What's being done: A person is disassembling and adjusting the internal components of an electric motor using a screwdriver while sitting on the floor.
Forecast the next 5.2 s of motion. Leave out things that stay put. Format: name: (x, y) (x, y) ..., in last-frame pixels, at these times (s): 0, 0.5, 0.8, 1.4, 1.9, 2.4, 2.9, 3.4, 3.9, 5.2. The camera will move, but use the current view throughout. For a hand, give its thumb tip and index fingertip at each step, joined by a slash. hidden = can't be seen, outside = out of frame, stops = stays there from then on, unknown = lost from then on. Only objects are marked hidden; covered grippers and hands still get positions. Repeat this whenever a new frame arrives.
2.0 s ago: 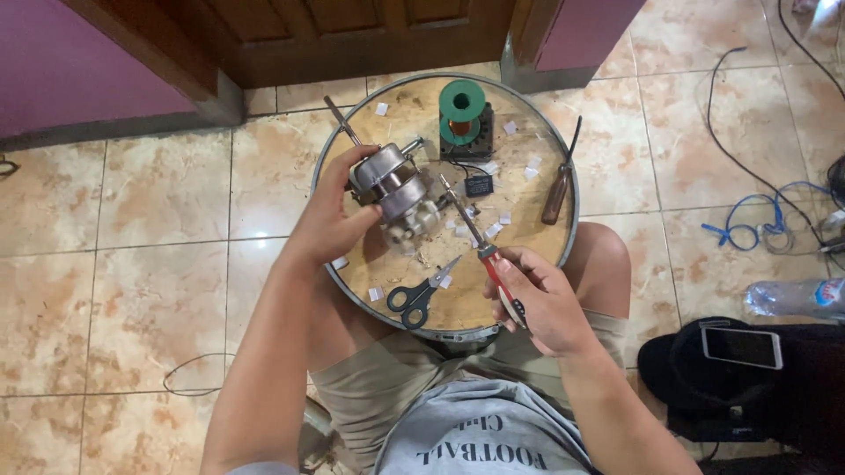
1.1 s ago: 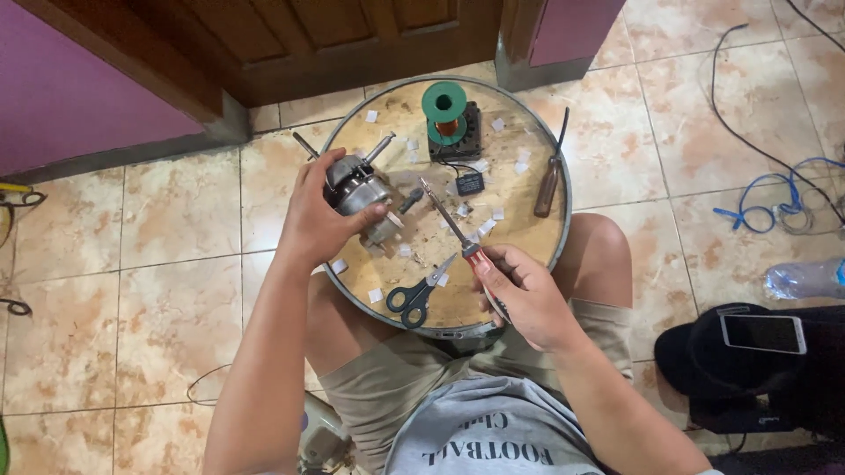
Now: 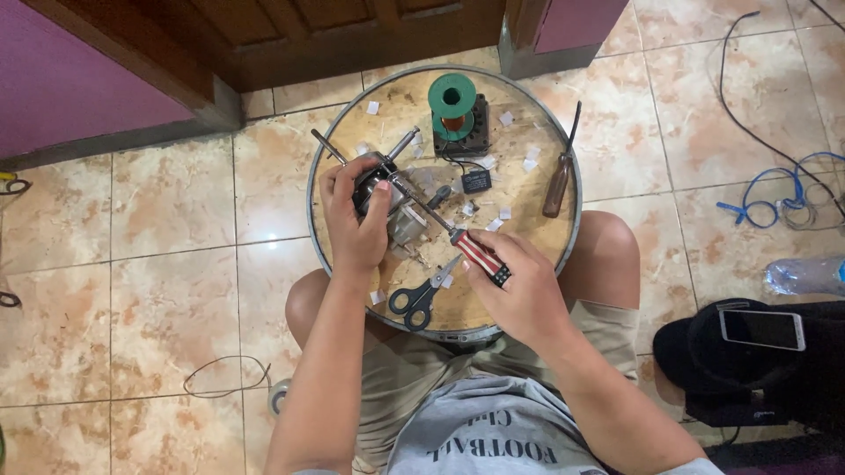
left hand: (385, 182)/(376, 160) (386, 183)/(377, 161) (386, 182)/(378, 161) (389, 184)/(378, 163) (389, 185)/(380, 164) (388, 185)/(380, 164) (389, 190)/(366, 158) (378, 167)/(383, 160) stops
right hand: (464, 264)/(467, 235) (465, 267)/(467, 239) (467, 265)/(472, 235) (465, 265)/(467, 238) (462, 263)/(466, 236) (467, 252)/(471, 236) (467, 264)/(476, 238) (470, 260)/(479, 234) (465, 261)/(480, 232) (472, 258)/(475, 251)

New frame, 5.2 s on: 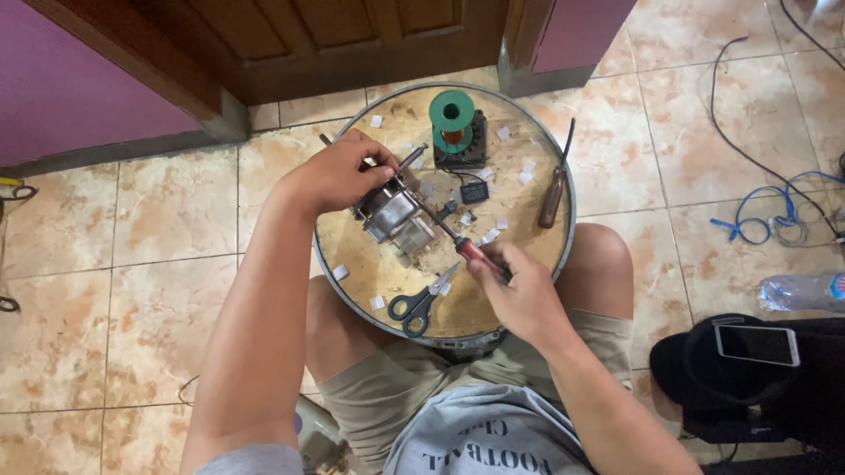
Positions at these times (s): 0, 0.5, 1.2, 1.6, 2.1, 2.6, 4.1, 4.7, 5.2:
right hand: (473, 263)/(476, 257) (482, 260)/(475, 257) (479, 258)/(481, 263) (474, 266)/(480, 257) (470, 267)/(478, 253) (463, 277)/(489, 253) (480, 261)/(472, 259) (466, 273)/(479, 249) (473, 263)/(480, 247)

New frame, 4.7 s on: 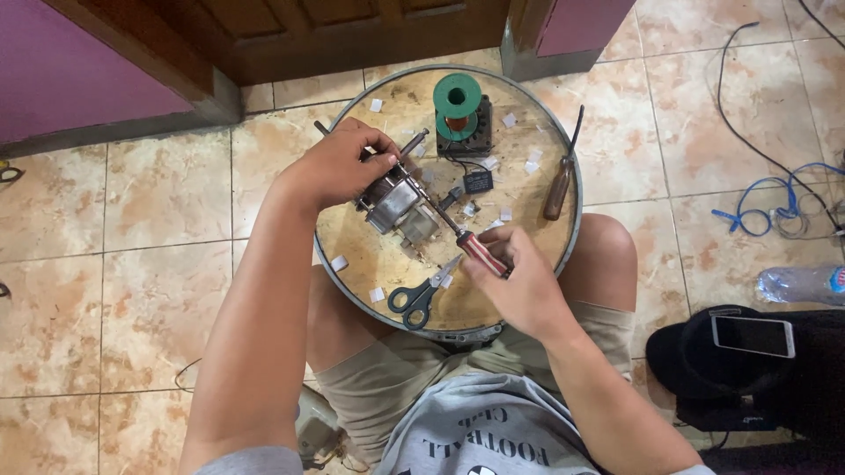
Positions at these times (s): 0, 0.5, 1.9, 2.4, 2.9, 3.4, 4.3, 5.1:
screwdriver with red and white striped handle: (463, 239) (463, 235) (460, 239) (461, 241) (460, 242) (467, 236) (469, 242) (494, 232)
left hand: (389, 160)/(393, 160) (390, 160)/(392, 160) (387, 162)/(390, 161) (389, 166)/(392, 167) (392, 166)/(394, 166) (391, 167)/(395, 168) (390, 169)/(393, 158) (410, 227)/(349, 176)
right hand: (466, 266)/(479, 241) (473, 255)/(481, 239) (468, 251)/(465, 250) (460, 270)/(483, 245) (473, 254)/(467, 256) (476, 258)/(483, 246) (480, 252)/(476, 249) (499, 260)/(506, 240)

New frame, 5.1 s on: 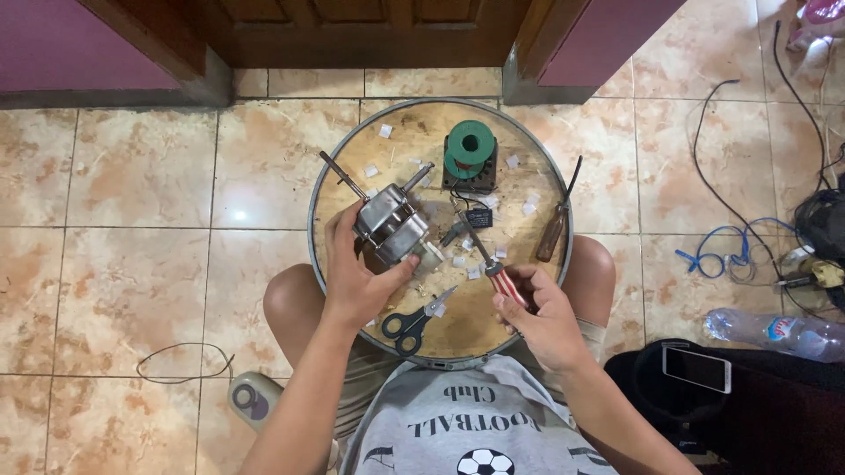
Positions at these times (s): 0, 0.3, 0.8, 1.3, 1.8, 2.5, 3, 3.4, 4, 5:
screwdriver with red and white striped handle: (492, 267) (491, 271) (478, 272) (471, 285) (468, 288) stops
left hand: (418, 259)/(362, 202) (421, 274)/(371, 209) (415, 271)/(357, 210) (423, 261)/(367, 215) (418, 253)/(378, 224) (417, 253)/(381, 231) stops
right hand: (496, 296)/(502, 275) (493, 301)/(502, 278) (483, 301)/(493, 278) (476, 309)/(487, 280) (474, 312)/(484, 285) (473, 311)/(481, 289) (488, 298)/(484, 295) (483, 305)/(486, 290) (477, 317)/(495, 288) (480, 306)/(480, 297)

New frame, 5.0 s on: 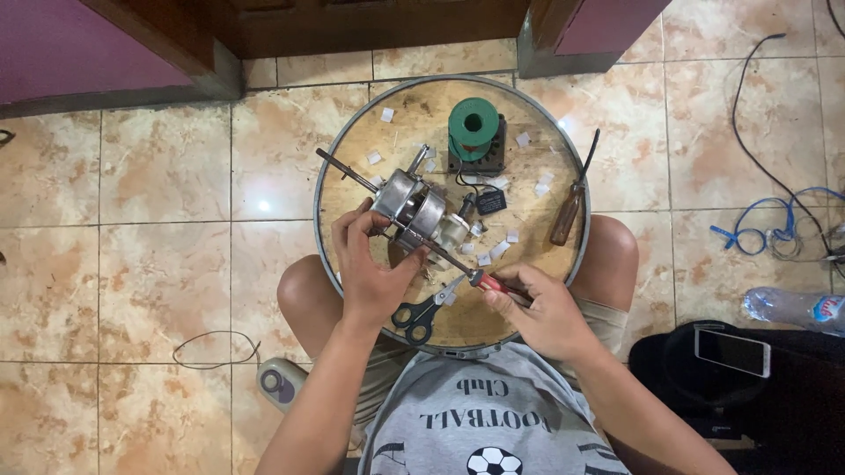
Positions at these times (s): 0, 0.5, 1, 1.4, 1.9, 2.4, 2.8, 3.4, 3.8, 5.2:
silver electric fan motor: (411, 210) (410, 210) (411, 211) (410, 211) (411, 211) (410, 213) (403, 219) (389, 224) (395, 215) (391, 214)
screwdriver with red and white striped handle: (477, 277) (476, 279) (474, 284) (475, 277) (474, 280) (480, 286) (489, 253) (436, 249) (472, 207) (448, 219)
left hand: (427, 248)/(385, 225) (425, 247)/(383, 225) (426, 249)/(383, 225) (425, 250)/(381, 227) (429, 250)/(384, 227) (425, 251)/(385, 228) (423, 255)/(363, 205) (417, 246)/(353, 199) (433, 234)/(364, 169) (394, 207)/(377, 183)
right hand: (491, 293)/(492, 283) (491, 285)/(486, 284) (488, 286)/(480, 289) (481, 294)/(488, 273) (483, 300)/(492, 279) (494, 291)/(486, 294) (466, 282)/(493, 249) (419, 276)/(451, 241) (440, 243)/(464, 222) (445, 234)/(446, 231)

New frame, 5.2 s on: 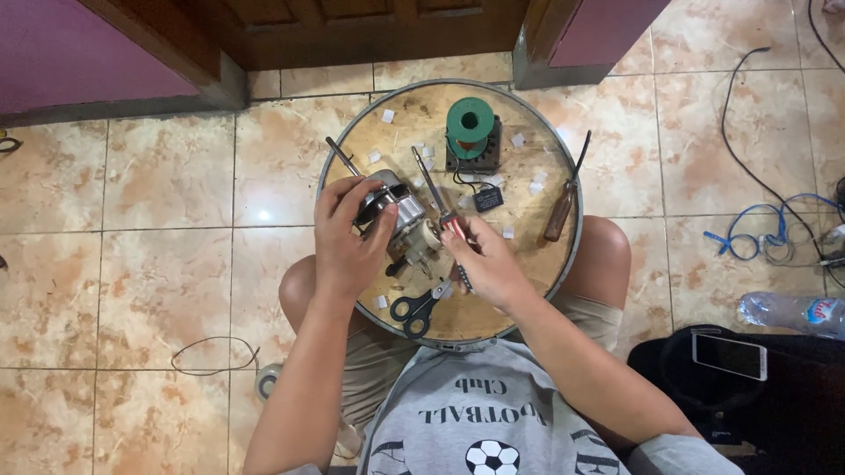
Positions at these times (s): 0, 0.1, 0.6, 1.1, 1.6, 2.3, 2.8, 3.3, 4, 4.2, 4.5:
screwdriver with red and white striped handle: (448, 219) (452, 221) (478, 248) (477, 251) stops
left hand: (395, 204)/(379, 181) (400, 202)/(385, 178) (402, 194)/(400, 169) (406, 193)/(400, 177) (408, 190)/(401, 177) (410, 193)/(403, 179) stops
right hand: (445, 233)/(445, 231) (457, 244)/(457, 233) (483, 270)/(492, 246) (480, 274)/(491, 251) (481, 275)/(492, 253) (482, 281)/(496, 257) (487, 268)/(487, 265) (491, 259)/(479, 270) (487, 268)/(487, 263) (473, 281)/(486, 258) (490, 263)/(481, 264)

